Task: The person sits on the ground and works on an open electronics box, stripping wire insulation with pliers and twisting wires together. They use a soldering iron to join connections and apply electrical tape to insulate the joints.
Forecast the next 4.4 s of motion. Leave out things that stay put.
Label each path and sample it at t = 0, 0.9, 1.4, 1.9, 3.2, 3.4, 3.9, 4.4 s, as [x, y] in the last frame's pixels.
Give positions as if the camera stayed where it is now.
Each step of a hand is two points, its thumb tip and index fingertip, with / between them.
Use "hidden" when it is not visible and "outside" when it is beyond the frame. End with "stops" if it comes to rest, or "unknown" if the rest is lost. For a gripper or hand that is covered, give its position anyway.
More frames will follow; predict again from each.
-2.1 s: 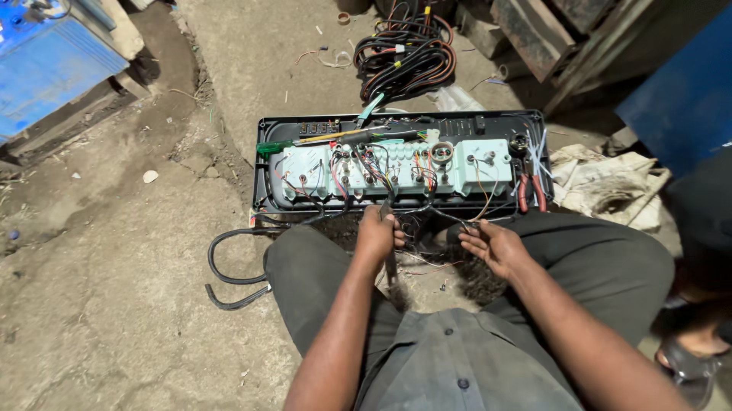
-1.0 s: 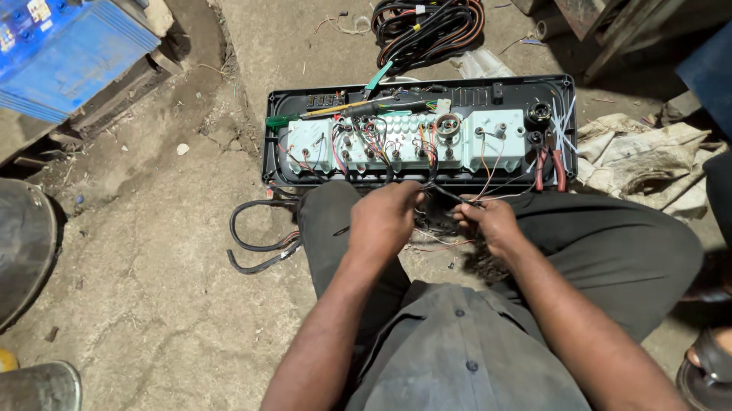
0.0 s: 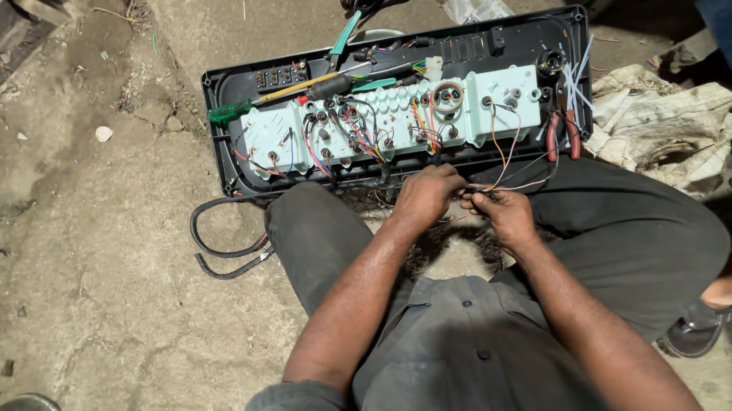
left hand: [446, 194]/[460, 184] [472, 199]/[475, 189] [447, 203]/[465, 192] [441, 203]/[461, 190] [472, 195]/[472, 186] [461, 197]/[467, 186] [452, 197]/[464, 189] [449, 198]/[464, 189]

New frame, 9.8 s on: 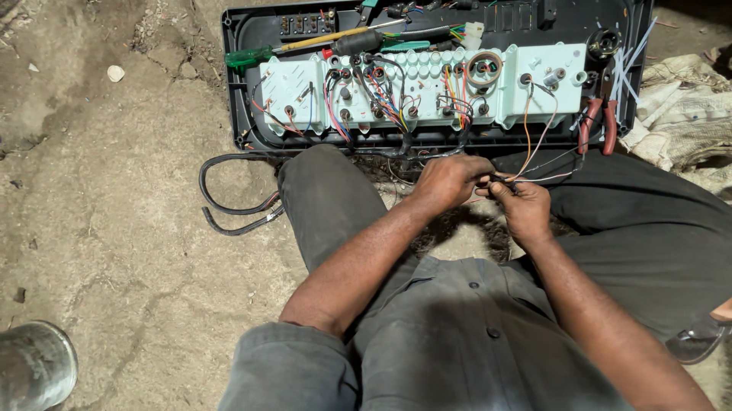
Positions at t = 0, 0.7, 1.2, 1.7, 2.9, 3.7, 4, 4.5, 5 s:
left hand: [485, 181]/[489, 170] [490, 174]/[493, 162] [472, 173]/[487, 166] [477, 174]/[486, 168] [480, 176]/[485, 166] [454, 179]/[479, 166] [454, 182]/[478, 165] [491, 171]/[495, 158] [459, 178]/[479, 167]

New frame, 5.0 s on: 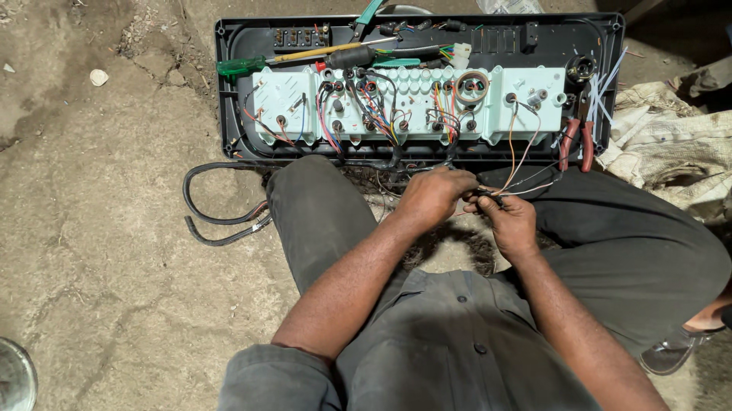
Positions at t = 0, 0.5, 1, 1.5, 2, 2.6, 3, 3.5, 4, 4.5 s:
black electronics box with pale green panel: [416, 94] [416, 94] [416, 94] [416, 94] [416, 94] [416, 94] [443, 97] [429, 89] [406, 86] [432, 91]
black taped wire harness: [479, 190] [481, 189] [482, 190] [478, 187] [480, 189] [476, 184] [478, 181] [490, 183] [505, 179] [502, 180]
flat metal blade: hidden hidden hidden hidden hidden hidden hidden hidden [225, 155] [271, 125]
left hand: [454, 193]/[473, 182] [467, 204]/[474, 185] [481, 192]/[483, 182] [454, 192]/[475, 180] [463, 193]/[479, 183] [397, 138]/[398, 127] [234, 123]/[232, 147] [235, 138]/[240, 151] [231, 148]/[225, 157] [268, 132]/[261, 120]
right hand: [481, 199]/[474, 192] [478, 199]/[473, 192] [475, 197]/[469, 191] [479, 198]/[472, 192] [477, 199]/[472, 191] [483, 196]/[475, 194] [484, 195]/[476, 192] [498, 197]/[491, 192] [512, 192]/[505, 191] [507, 189]/[496, 188]

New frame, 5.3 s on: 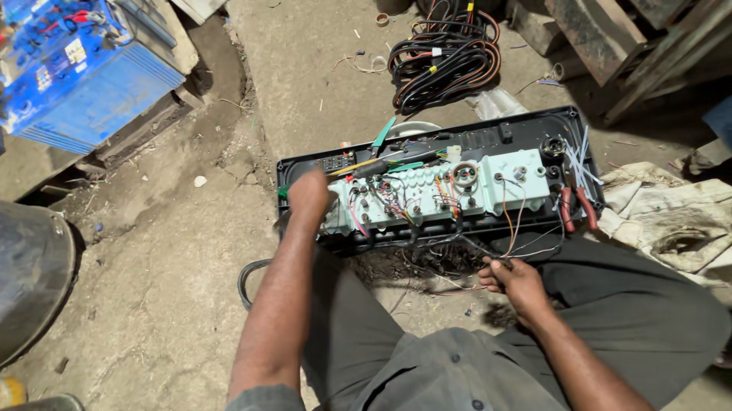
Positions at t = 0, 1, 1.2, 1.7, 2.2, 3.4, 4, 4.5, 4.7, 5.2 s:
black taped wire harness: [487, 252] [470, 250] [470, 250] [476, 256] [485, 250] [475, 256] [472, 254] stops
left hand: [330, 193]/[322, 183] [474, 249]/[476, 253] [480, 255]/[478, 253] [485, 265]/[488, 265] [335, 210]/[340, 215] [487, 269]/[487, 273] [484, 262]/[487, 275] [481, 263]/[485, 276] [479, 267]/[485, 276] [483, 259]/[475, 271]
right hand: [495, 263]/[486, 262] [491, 256]/[485, 255] [493, 258]/[487, 259] [498, 265]/[491, 265] [498, 266]/[495, 259] [492, 257]/[488, 253] [489, 248]/[483, 252] [491, 241]/[485, 248] [491, 240]/[484, 247] [491, 252]/[484, 252]

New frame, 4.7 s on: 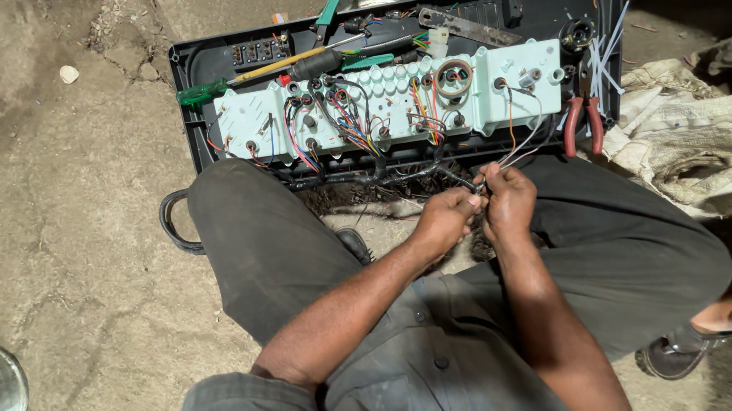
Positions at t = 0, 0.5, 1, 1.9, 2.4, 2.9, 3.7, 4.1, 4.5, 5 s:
black taped wire harness: [469, 185] [463, 187] [465, 186] [461, 188] [463, 178] [462, 177] [499, 190] stops
black switch with red tip and wired connector: [316, 66] [316, 66] [316, 66] [316, 66] [329, 61] [335, 59] [370, 76] [482, 193] [506, 204] [510, 206]
left hand: [476, 199]/[482, 209] [483, 190]/[470, 202] [478, 192]/[470, 205] [462, 207]/[454, 204] [335, 65]/[320, 52] [335, 76]/[333, 46] [376, 95]/[367, 59] [471, 207]/[481, 174] [499, 212]/[511, 208] [499, 213]/[504, 198]
right hand: [493, 164]/[484, 173] [494, 182]/[484, 180] [489, 174]/[476, 182] [472, 192]/[462, 194] [476, 187]/[461, 192] [475, 187]/[460, 191] [522, 200]/[526, 176] [542, 191]/[546, 167] [549, 192]/[537, 177] [553, 206]/[557, 184]

